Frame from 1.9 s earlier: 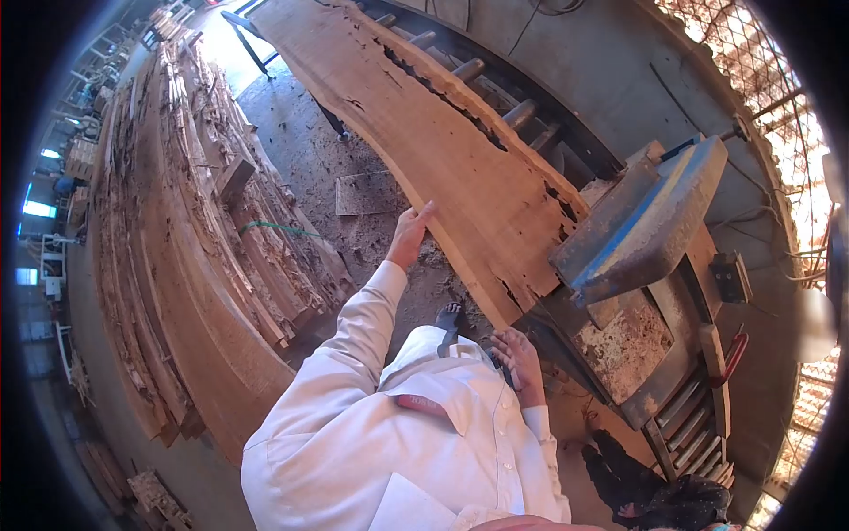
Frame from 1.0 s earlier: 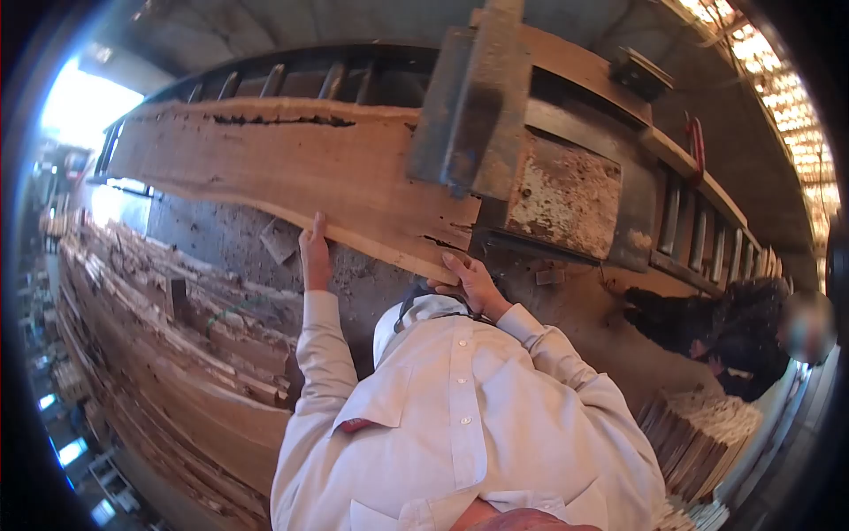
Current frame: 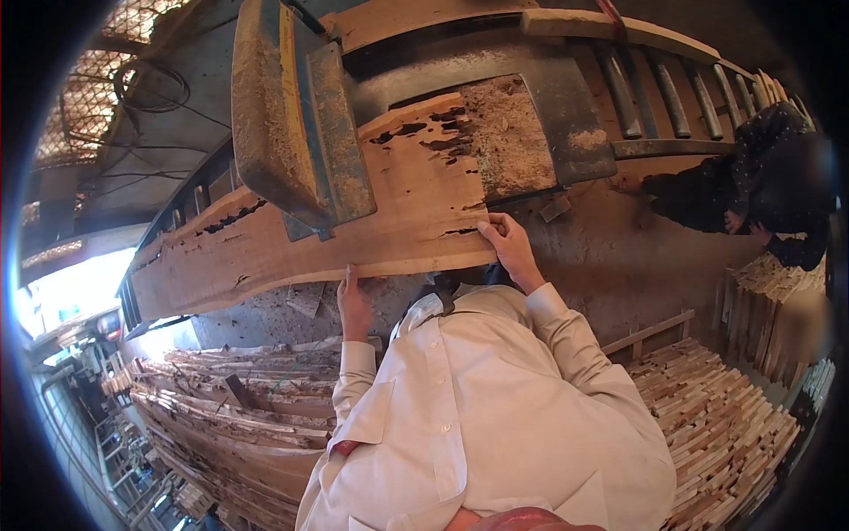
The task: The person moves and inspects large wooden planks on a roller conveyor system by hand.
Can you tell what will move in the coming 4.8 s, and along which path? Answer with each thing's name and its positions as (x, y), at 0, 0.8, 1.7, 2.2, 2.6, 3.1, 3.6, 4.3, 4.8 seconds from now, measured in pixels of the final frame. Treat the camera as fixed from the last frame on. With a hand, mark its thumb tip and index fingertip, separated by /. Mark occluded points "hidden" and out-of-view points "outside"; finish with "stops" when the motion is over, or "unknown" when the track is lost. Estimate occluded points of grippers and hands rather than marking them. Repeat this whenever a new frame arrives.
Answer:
long live-edge wooden plank: (272, 246) (265, 251) (224, 237) (225, 229) (212, 256) (205, 252) (203, 242) (236, 210) (232, 212)
left hand: (348, 266)/(365, 264) (349, 267)/(363, 263) (271, 254)/(284, 251) (280, 234)/(295, 233) (262, 262)/(271, 265) (222, 260)/(212, 283) (219, 250)/(207, 272) (224, 240)/(216, 261) (225, 236)/(225, 255)
right hand: (483, 224)/(482, 221) (479, 219)/(479, 221) (430, 198)/(446, 219) (444, 163)/(456, 185) (445, 156)/(461, 159) (446, 129)/(469, 112) (437, 127)/(451, 110) (435, 131)/(455, 118) (569, 127)/(587, 121)

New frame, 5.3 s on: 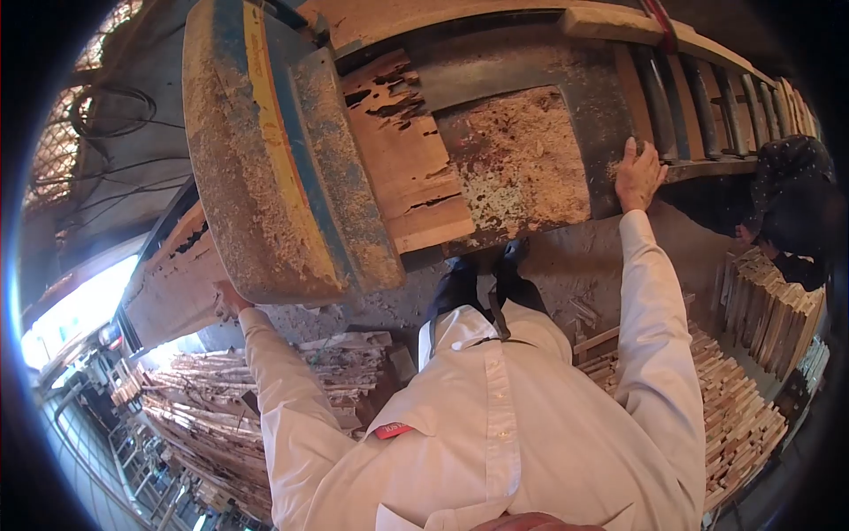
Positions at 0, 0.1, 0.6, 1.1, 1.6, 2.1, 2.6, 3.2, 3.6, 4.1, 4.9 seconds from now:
long live-edge wooden plank: (192, 272) (193, 278) (223, 258) (238, 246) (241, 236) (242, 237) (250, 236) (243, 237) (243, 235) (237, 236) (222, 266)
left hand: (215, 281)/(217, 315) (215, 283)/(218, 317) (220, 285)/(222, 317) (226, 288)/(225, 311) (231, 280)/(222, 294) (232, 289)/(228, 308) (238, 286)/(236, 290) (243, 288)/(244, 288) (245, 289)/(244, 288) (242, 281)/(243, 283) (225, 291)/(225, 314)
right hand: (630, 141)/(648, 141) (631, 141)/(648, 141) (632, 139)/(646, 139) (629, 139)/(643, 139) (631, 139)/(644, 140) (631, 140)/(648, 141) (632, 140)/(649, 140) (634, 139)/(650, 140) (634, 141)/(650, 141) (633, 139)/(649, 140) (457, 185)/(461, 191)

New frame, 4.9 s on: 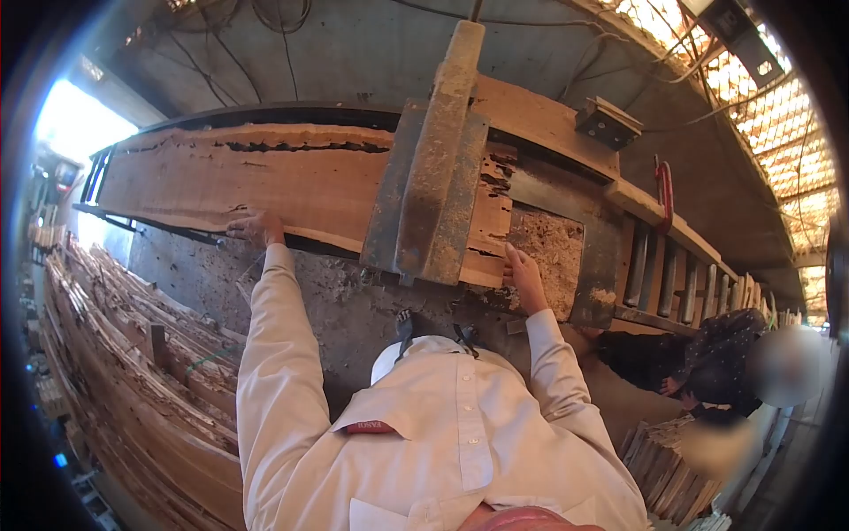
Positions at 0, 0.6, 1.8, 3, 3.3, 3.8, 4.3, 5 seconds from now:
long live-edge wooden plank: (292, 182) (279, 191) (278, 222) (244, 210) (256, 199) (248, 202) (227, 212) (227, 212)
short ragged wooden offcut: hidden hidden (452, 289) (529, 354) (582, 445) (565, 446) (462, 414) (393, 381)
left hand: (250, 209)/(229, 228) (246, 213)/(223, 232) (347, 239)/(315, 224) (362, 247)/(345, 229) (365, 242)/(333, 221) (360, 246)/(340, 224) (427, 387)/(420, 389) (363, 379)/(371, 378)
right hand: (511, 248)/(503, 256) (491, 249)/(490, 259) (481, 282)/(470, 289) (537, 399)/(523, 388) (542, 471)/(534, 470) (529, 479)/(520, 479) (480, 426)/(471, 430) (422, 386)/(417, 394)

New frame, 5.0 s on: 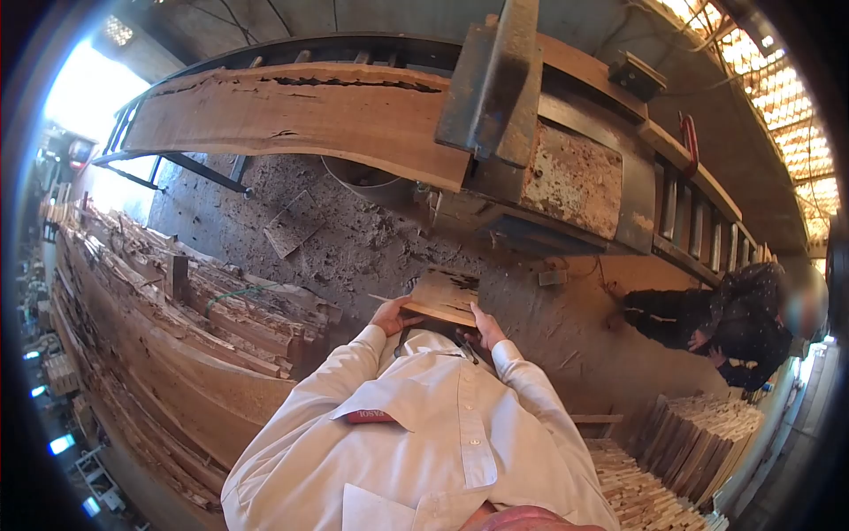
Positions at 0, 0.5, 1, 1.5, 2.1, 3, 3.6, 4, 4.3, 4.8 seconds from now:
long live-edge wooden plank: (285, 115) (285, 115) (285, 115) (286, 109) (284, 168) (192, 90) (212, 41) (260, 55) (267, 105) (271, 154)
short ragged wooden offcut: (442, 297) (369, 221) hidden hidden hidden hidden hidden hidden hidden hidden
left hand: (409, 295)/(417, 296) (352, 250)/(359, 246) (345, 173)/(357, 177) (350, 140)/(355, 142) (321, 217)/(326, 216) (106, 143)/(143, 125) (206, 81)/(199, 81) (266, 119)/(294, 101) (269, 159)/(282, 146) (268, 196)/(277, 191)
right hand: (473, 302)/(465, 314) (514, 365)/(507, 371) (505, 364)/(501, 367) (503, 301)/(499, 302) (462, 285)/(457, 237) (295, 108)/(365, 28) outside outside/(468, 17) (434, 118)/(452, 107) (430, 211)/(441, 195)

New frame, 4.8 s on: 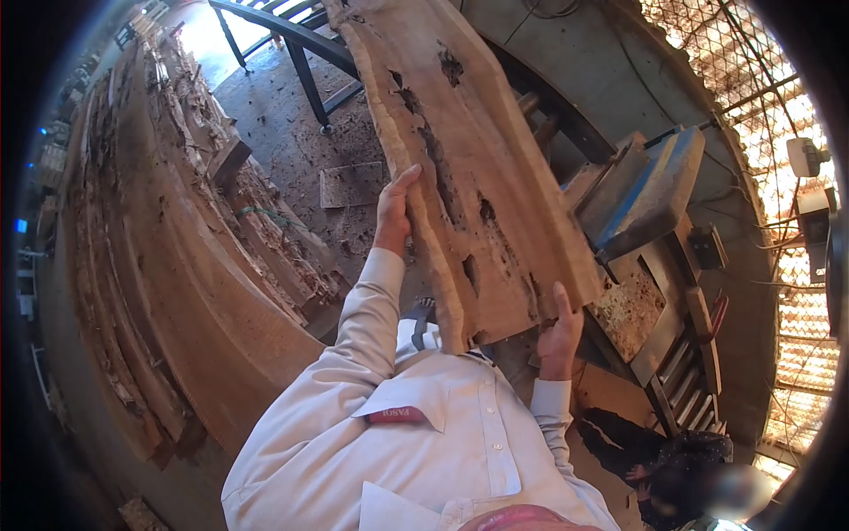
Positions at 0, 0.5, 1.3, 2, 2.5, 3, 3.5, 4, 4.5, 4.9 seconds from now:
long live-edge wooden plank: (451, 139) (442, 178) (432, 167) (478, 183) (547, 225) (575, 256) (613, 254) (618, 256) (628, 247) (582, 206)
left hand: (413, 169)/(418, 168) (402, 198)/(402, 196) (405, 200)/(405, 195) (471, 245)/(468, 238) (571, 345)/(572, 344) (565, 332)/(562, 332) (600, 300)/(589, 306) (537, 325)/(528, 328) (494, 219)/(477, 214) (478, 147)/(438, 154)
right hand: (557, 288)/(563, 277) (514, 298)/(511, 291) (503, 308)/(494, 301) (541, 342)/(533, 338) (623, 395)/(613, 391) (623, 417)/(612, 410) (660, 394)/(650, 392) (661, 379)/(663, 381) (670, 366)/(673, 370) (672, 363)/(669, 366)

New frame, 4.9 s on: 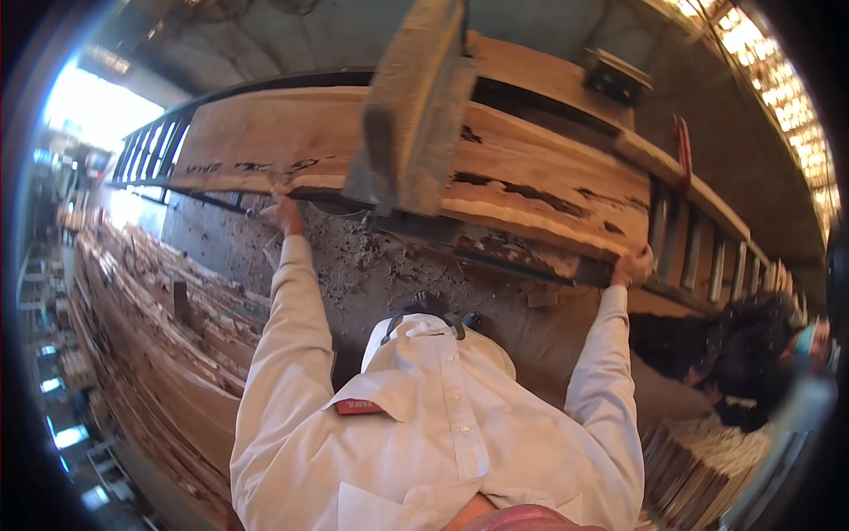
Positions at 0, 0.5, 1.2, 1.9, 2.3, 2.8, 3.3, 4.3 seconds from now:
long live-edge wooden plank: (398, 153) (398, 147) (388, 155) (395, 159) (387, 153) (381, 150) (387, 138) (287, 130)
left hand: (276, 184)/(263, 208) (283, 168)/(272, 197) stops
right hand: (644, 241)/(647, 246) (644, 244)/(645, 249) (641, 245)/(643, 247) (644, 245)/(644, 248) (644, 244)/(646, 246) (642, 243)/(644, 246) (633, 234)/(645, 249) (540, 336)/(517, 315)

